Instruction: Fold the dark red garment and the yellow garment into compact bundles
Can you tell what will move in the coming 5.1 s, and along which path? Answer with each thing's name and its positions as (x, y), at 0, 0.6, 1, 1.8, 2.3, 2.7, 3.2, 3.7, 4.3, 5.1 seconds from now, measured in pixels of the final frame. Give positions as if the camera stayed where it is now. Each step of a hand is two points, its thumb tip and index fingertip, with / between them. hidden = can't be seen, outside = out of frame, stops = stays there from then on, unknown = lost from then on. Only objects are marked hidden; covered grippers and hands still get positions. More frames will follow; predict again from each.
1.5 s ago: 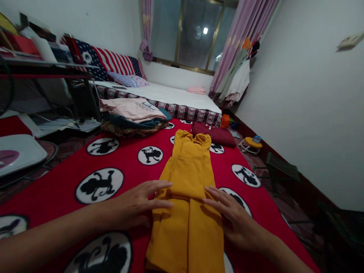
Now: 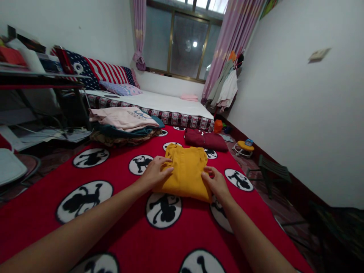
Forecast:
yellow garment: (185, 174) (185, 171) (183, 172) (184, 172) (184, 172) (182, 172) (187, 172) (192, 173) (195, 127) (180, 159)
left hand: (172, 168)/(172, 162) (184, 160)/(186, 158) (175, 151)/(176, 145) (166, 144)/(164, 144) (190, 160)/(190, 154) (173, 153)/(165, 141) (183, 155)/(186, 149) (189, 158)/(180, 141) (178, 126)/(179, 122) (173, 155)/(174, 154)
right hand: (202, 173)/(202, 168) (193, 159)/(192, 151) (193, 158)/(192, 157) (205, 153)/(206, 154) (189, 155)/(190, 150) (189, 157)/(190, 154) (199, 143)/(197, 155) (201, 153)/(206, 150) (216, 135)/(220, 126) (190, 182)/(183, 158)

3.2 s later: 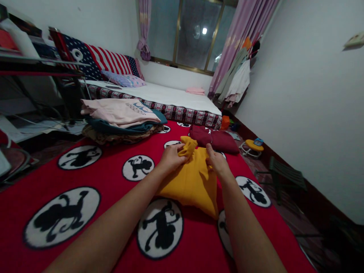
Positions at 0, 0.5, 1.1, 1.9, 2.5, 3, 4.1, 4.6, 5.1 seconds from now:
yellow garment: (191, 177) (196, 178) (205, 126) (183, 163) (185, 163) (183, 164) (181, 176) (188, 123) (218, 139)
left hand: (187, 158)/(190, 151) (193, 162)/(183, 141) (182, 124)/(183, 119) (174, 158)/(176, 156) (170, 155)/(162, 138) (175, 158)/(165, 140) (165, 145)/(161, 136) (149, 140)/(148, 136) (156, 143)/(155, 138)
right hand: (207, 144)/(204, 158) (209, 155)/(214, 151) (232, 137)/(237, 126) (195, 193)/(187, 162) (198, 167)/(204, 158) (195, 168)/(197, 164) (198, 160)/(199, 154) (198, 104)/(198, 105) (223, 133)/(229, 128)

